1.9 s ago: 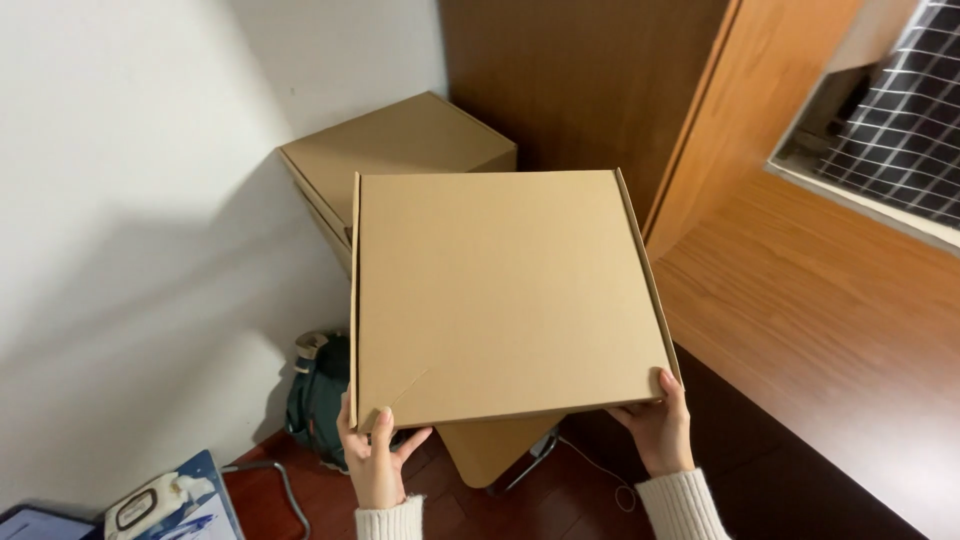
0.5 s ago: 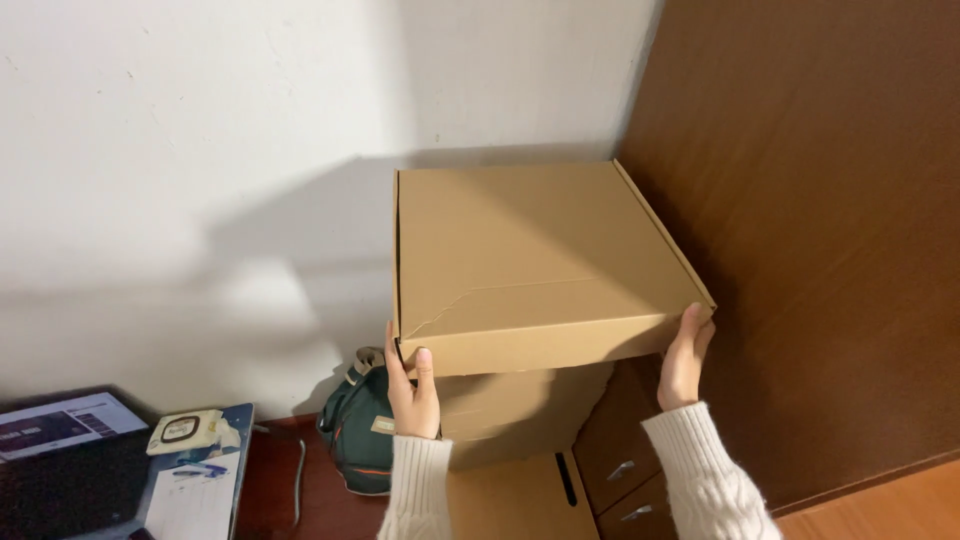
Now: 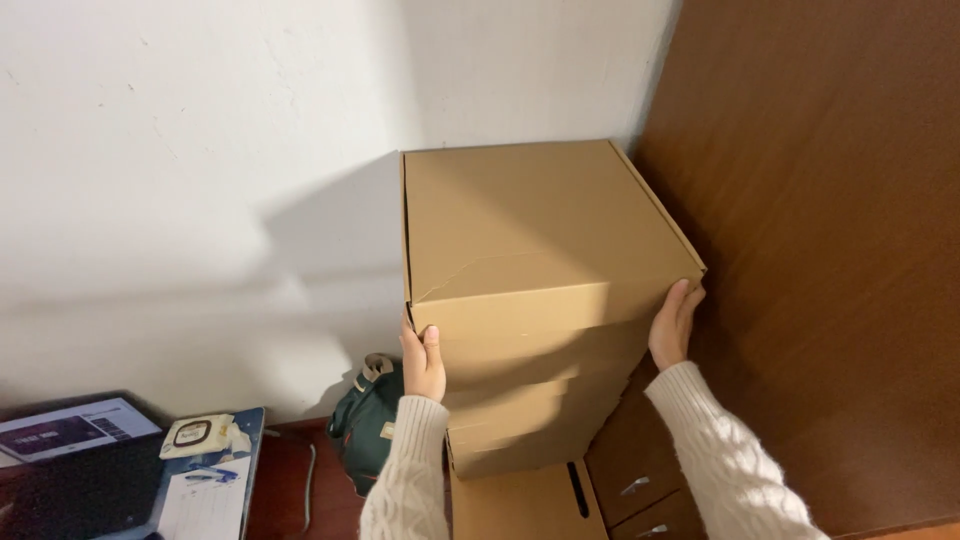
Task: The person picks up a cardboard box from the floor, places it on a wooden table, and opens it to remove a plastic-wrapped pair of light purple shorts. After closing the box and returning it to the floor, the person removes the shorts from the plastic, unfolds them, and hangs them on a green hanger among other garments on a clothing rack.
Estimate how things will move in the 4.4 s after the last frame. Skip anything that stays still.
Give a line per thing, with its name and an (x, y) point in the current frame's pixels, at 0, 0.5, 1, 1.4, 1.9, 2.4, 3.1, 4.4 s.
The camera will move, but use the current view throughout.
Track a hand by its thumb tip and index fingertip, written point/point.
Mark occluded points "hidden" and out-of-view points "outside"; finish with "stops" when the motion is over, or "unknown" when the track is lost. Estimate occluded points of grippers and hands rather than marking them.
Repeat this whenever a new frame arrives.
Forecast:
flat cardboard box: (537, 233) (532, 231) (517, 233) (517, 233) (517, 233) (517, 233) hidden hidden
left hand: (431, 324)/(405, 306) (433, 327)/(399, 304) (384, 388)/(390, 358) (436, 428)/(450, 398) (505, 534)/(528, 501) outside outside outside
right hand: (689, 280)/(690, 276) (686, 278)/(693, 275) (831, 376)/(778, 357) (906, 532)/(846, 499) outside unknown

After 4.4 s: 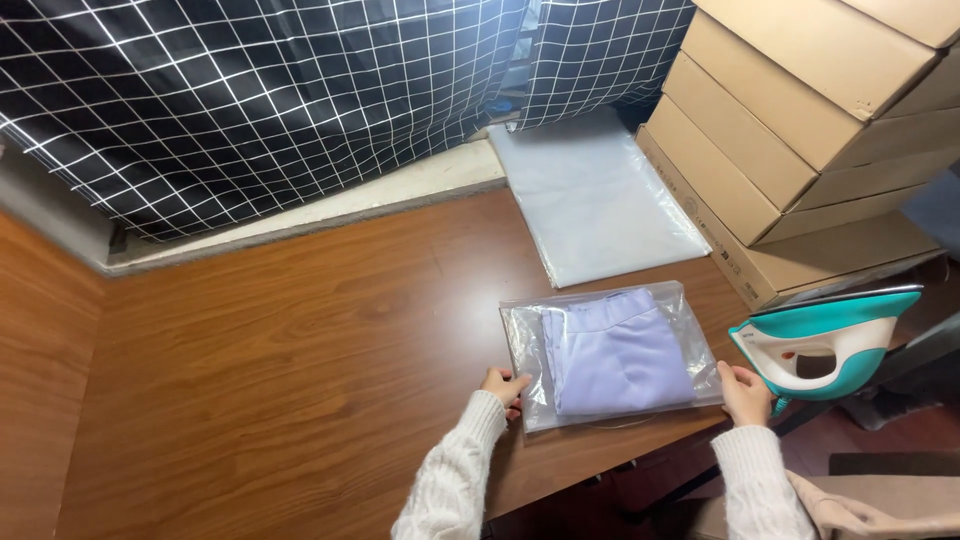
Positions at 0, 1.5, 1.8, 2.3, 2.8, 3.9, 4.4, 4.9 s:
clear plastic bag: (612, 355) (387, 337) (391, 335) (378, 329) (371, 332) (351, 318) (348, 288) (356, 253)
light purple shorts: (618, 354) (396, 329) (400, 328) (387, 321) (371, 323) (358, 313) (351, 287) (359, 252)
left hand: (530, 379)/(507, 378) (377, 420)/(372, 436) (276, 354)/(275, 370) (319, 342)/(320, 344) (383, 403)/(384, 414) (277, 335)/(271, 347) (285, 350)/(273, 361) (302, 314)/(293, 327)
right hand: (714, 364)/(732, 370) (488, 284)/(494, 287) (448, 339)/(449, 345) (410, 373)/(413, 384) (441, 298)/(438, 288) (433, 380)/(438, 390) (453, 307)/(461, 315) (457, 265)/(464, 268)

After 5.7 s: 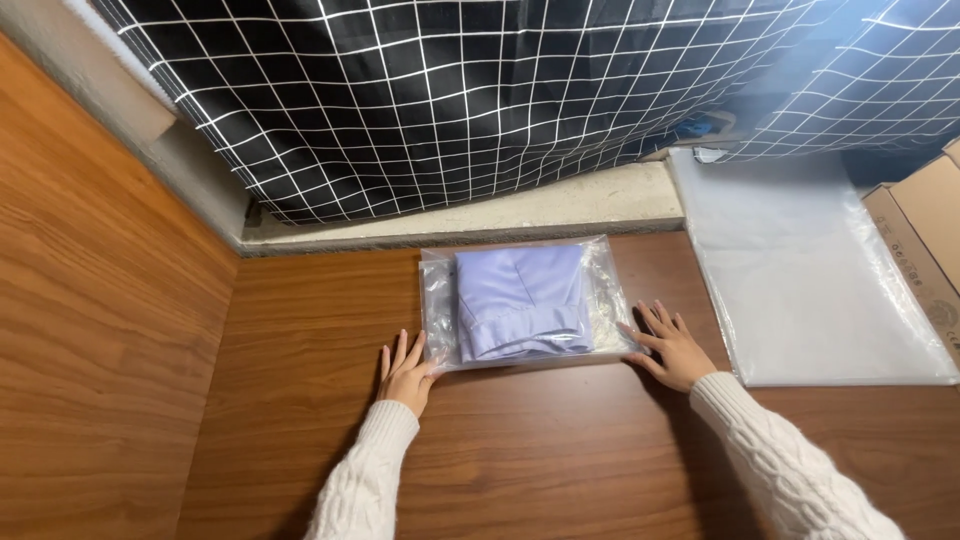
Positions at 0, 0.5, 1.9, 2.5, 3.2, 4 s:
clear plastic bag: (523, 303) (528, 284) (526, 400) (537, 418) (569, 411) (596, 421)
light purple shorts: (522, 301) (521, 273) (512, 310) (509, 323) (529, 327) (539, 340)
left hand: (436, 373)/(441, 362) (429, 303)/(436, 309) (419, 516)/(415, 523) outside/(416, 510) (560, 539)/(557, 539) outside/(639, 536)
right hand: (627, 356)/(621, 330) (653, 292)/(648, 306) (663, 537)/(650, 533) (651, 536)/(641, 526) (688, 497)/(694, 511) (634, 510)/(627, 490)

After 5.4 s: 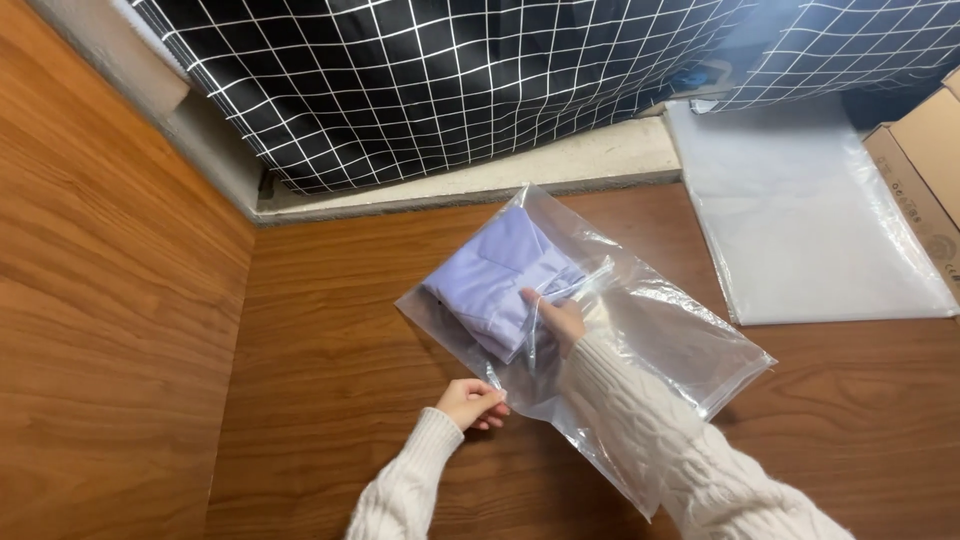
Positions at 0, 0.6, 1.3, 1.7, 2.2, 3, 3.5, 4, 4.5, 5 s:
clear plastic bag: (582, 337) (590, 334) (598, 366) (525, 356) (512, 356) (510, 350) (514, 360) (518, 338) (472, 384) (471, 390)
light purple shorts: (502, 282) (506, 277) (573, 341) (613, 381) (762, 425) (825, 439) stops
left hand: (505, 395)/(501, 398) (415, 266)/(416, 267) (453, 283)/(447, 283) (379, 311)/(373, 313) (362, 324)/(361, 330) (575, 490)/(532, 422) (552, 504)/(515, 418) (433, 441)/(417, 353) (485, 460)/(449, 426) (503, 482)/(467, 438)
right hand: (521, 286)/(545, 302) (535, 285)/(564, 290) (589, 338)/(598, 340) (641, 384)/(645, 374) (804, 429)/(806, 419) (557, 439)/(540, 414) (586, 379)/(576, 344) (619, 393)/(616, 364) (528, 524)/(528, 497) (510, 472)/(482, 438)

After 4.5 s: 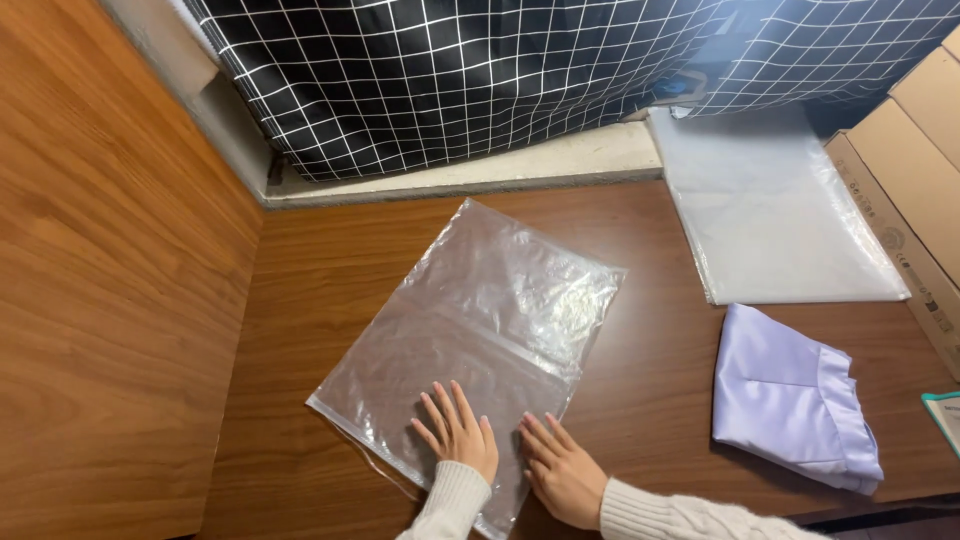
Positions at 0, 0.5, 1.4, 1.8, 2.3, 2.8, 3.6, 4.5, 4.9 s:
clear plastic bag: (473, 348) (472, 351) (472, 315) (484, 343) (482, 340) (492, 340) (495, 346) (479, 337) (501, 343)
left hand: (484, 421)/(451, 385) (500, 437)/(468, 395) (456, 398)/(454, 372) (461, 366)/(423, 335) (541, 426)/(518, 379) (519, 439)/(508, 379) (476, 361)/(464, 331) (416, 337)/(410, 311) (400, 347)/(394, 343)
right hand: (524, 472)/(524, 451) (508, 424)/(482, 394) (589, 332)/(591, 312) (533, 462)/(521, 435) (548, 377)/(533, 346) (608, 353)/(605, 329) (553, 332)/(549, 306) (554, 299)/(562, 282) (570, 303)/(587, 285)

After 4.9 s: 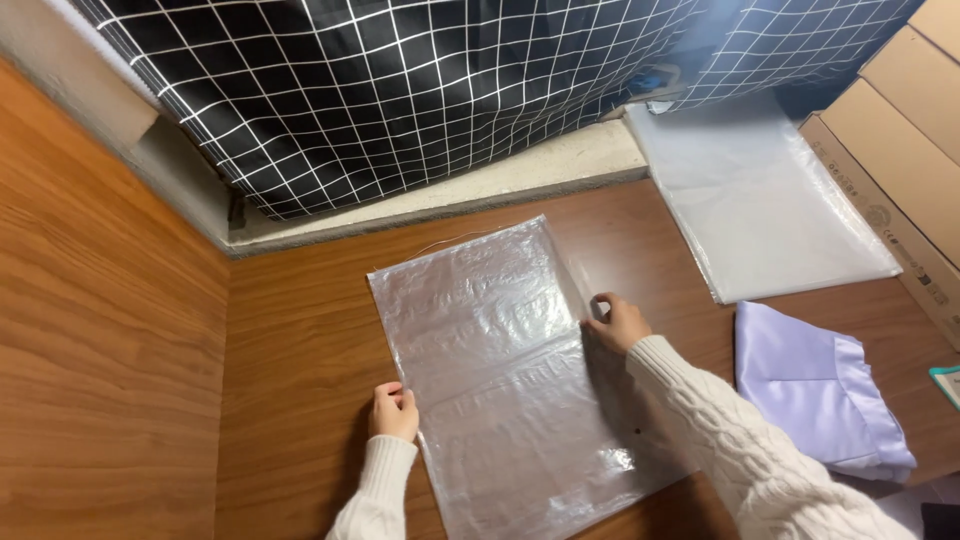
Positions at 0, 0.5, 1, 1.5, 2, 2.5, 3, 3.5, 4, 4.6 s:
clear plastic bag: (518, 375) (520, 369) (579, 330) (735, 253) (756, 212) (748, 186) (764, 187) stops
left hand: (406, 393)/(399, 388) (417, 380)/(396, 396) (465, 330)/(452, 337) (626, 213)/(621, 210) (671, 188)/(664, 193) (682, 178)/(669, 188) (695, 202)/(692, 185) (697, 202)/(692, 184) (698, 197)/(693, 173) (707, 231)/(695, 207)
right hand: (583, 322)/(595, 300) (580, 302)/(572, 300) (636, 253)/(621, 245) (788, 201)/(781, 209) (819, 186)/(813, 190) (812, 149)/(814, 148) (682, 170)/(672, 154) (763, 156)/(762, 140) (741, 176)/(736, 156) (795, 198)/(792, 182)

